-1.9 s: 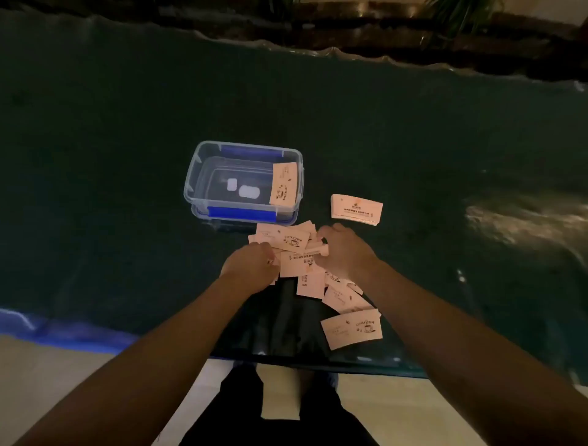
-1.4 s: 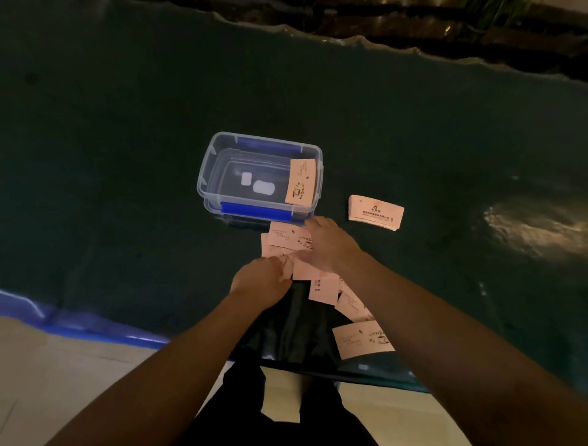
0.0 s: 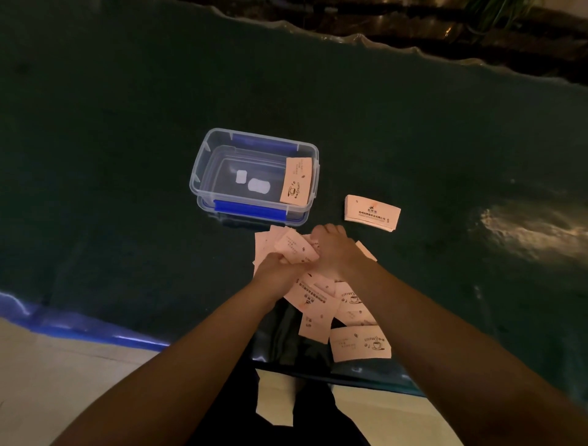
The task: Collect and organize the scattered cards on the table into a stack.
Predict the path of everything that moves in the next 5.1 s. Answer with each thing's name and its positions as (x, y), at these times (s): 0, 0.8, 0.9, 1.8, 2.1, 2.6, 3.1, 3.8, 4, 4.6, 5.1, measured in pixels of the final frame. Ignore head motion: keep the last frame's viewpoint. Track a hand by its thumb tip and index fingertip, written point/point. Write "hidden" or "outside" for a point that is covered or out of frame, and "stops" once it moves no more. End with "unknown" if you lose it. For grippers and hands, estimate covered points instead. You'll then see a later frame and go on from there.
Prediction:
bunch of pink printed cards: (292, 252) (304, 247) (304, 246) (286, 254) (279, 252) (272, 253) (258, 258) (271, 287) (276, 291) (297, 301) (301, 311)
left hand: (312, 263)/(298, 257) (312, 263)/(312, 250) (312, 263)/(313, 250) (267, 255)/(261, 245) (274, 248)/(273, 253) (280, 252)/(269, 246) (256, 253)/(254, 248) (269, 279)/(271, 274) (277, 282)/(275, 277) (287, 296)/(280, 287) (298, 307)/(289, 296)
right hand: (304, 266)/(313, 234) (310, 261)/(320, 246) (310, 260)/(320, 248) (297, 251)/(298, 247) (288, 251)/(284, 246) (281, 258)/(275, 247) (283, 332)/(291, 296) (319, 299)/(317, 275) (339, 317)/(341, 310) (327, 320)/(318, 318) (315, 314)/(303, 309)

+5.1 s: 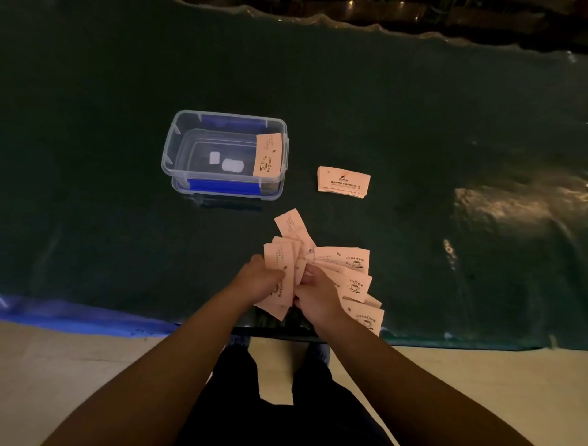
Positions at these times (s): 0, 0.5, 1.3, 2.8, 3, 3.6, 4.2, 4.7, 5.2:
bunch of pink printed cards: (281, 276) (282, 276) (285, 272) (289, 258) (284, 258) (275, 258) (261, 258) (268, 250) (273, 245)
left hand: (278, 274)/(270, 266) (283, 271)/(281, 270) (287, 268)/(285, 266) (292, 252)/(284, 248) (287, 251)/(280, 247) (278, 254)/(268, 249) (262, 253)/(253, 251) (264, 246)/(254, 241) (273, 239)/(266, 238)
right hand: (294, 277)/(281, 271) (305, 277)/(303, 260) (330, 288)/(343, 255) (318, 281)/(324, 258) (335, 336)/(336, 271) (330, 323)/(334, 284) (307, 277)/(323, 253) (294, 245)/(304, 241) (293, 236)/(286, 247)

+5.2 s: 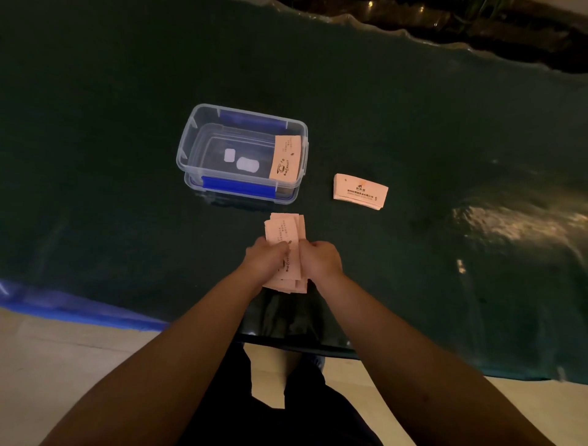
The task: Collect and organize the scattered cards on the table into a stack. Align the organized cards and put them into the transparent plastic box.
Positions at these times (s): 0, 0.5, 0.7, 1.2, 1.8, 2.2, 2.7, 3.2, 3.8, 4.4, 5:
bunch of pink printed cards: (285, 252) (285, 250) (283, 248) (299, 243) (355, 200) (384, 186) (368, 182) (366, 186) (371, 187) (379, 191) (373, 192)
left hand: (285, 246)/(277, 244) (279, 236)/(282, 243) (276, 239)/(281, 241) (297, 227)/(299, 225) (354, 190)/(346, 186) (369, 179)/(360, 181) (357, 171)/(337, 180) (352, 174)/(338, 179) (368, 176)/(356, 179) (378, 176)/(376, 164) (373, 221)/(377, 177)
right hand: (305, 244)/(297, 255) (282, 233)/(285, 244) (282, 234)/(287, 245) (303, 232)/(295, 237) (370, 202)/(366, 195) (397, 183)/(391, 180) (378, 176)/(379, 183) (375, 181)/(377, 191) (383, 188)/(382, 193) (383, 210)/(369, 197) (363, 221)/(375, 184)

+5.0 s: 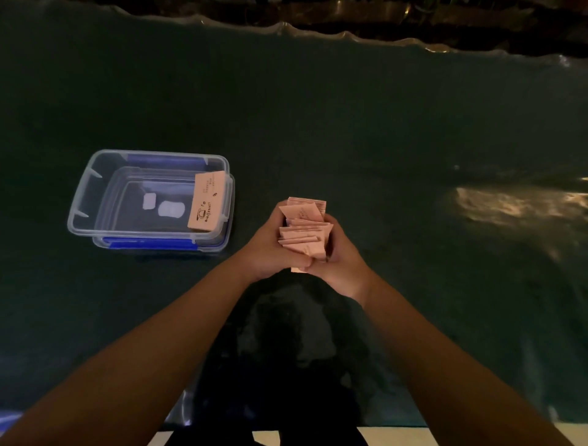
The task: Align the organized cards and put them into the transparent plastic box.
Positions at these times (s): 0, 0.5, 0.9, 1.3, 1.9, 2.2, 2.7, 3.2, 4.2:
bunch of pink printed cards: (304, 232) (299, 242) (298, 244) (298, 245) (297, 246) (297, 245) (299, 245) (289, 225) (300, 237)
left hand: (307, 267)/(307, 215) (308, 271)/(293, 212) (313, 280)/(288, 216) (312, 279)/(289, 216) (312, 282)/(286, 214) (315, 280)/(283, 211) (313, 276)/(293, 222) (303, 258)/(289, 206) (299, 258)/(276, 207)
right hand: (295, 269)/(308, 220) (295, 278)/(312, 223) (302, 245)/(316, 222) (308, 233)/(309, 219) (305, 222)/(303, 217) (303, 224)/(304, 206) (310, 221)/(301, 209) (291, 269)/(303, 211) (310, 257)/(324, 216)

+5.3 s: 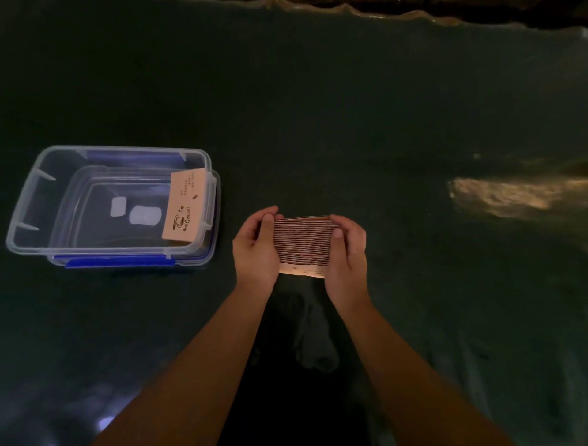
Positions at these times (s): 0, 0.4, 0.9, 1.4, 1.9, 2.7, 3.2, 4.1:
bunch of pink printed cards: (304, 244) (307, 245) (300, 236) (229, 202) (87, 185) (117, 193) (132, 197) (134, 199)
left hand: (267, 219)/(277, 209) (266, 220)/(278, 211) (256, 202)/(275, 199) (235, 211)/(226, 184) (69, 169)/(107, 164) (109, 178)/(125, 179) (124, 184)/(138, 190) (137, 192)/(148, 199)
right hand: (337, 231)/(333, 213) (300, 283)/(324, 222) (296, 278)/(328, 220) (210, 235)/(257, 201) (92, 178)/(118, 163) (113, 176)/(123, 186) (124, 183)/(133, 190) (134, 190)/(140, 189)

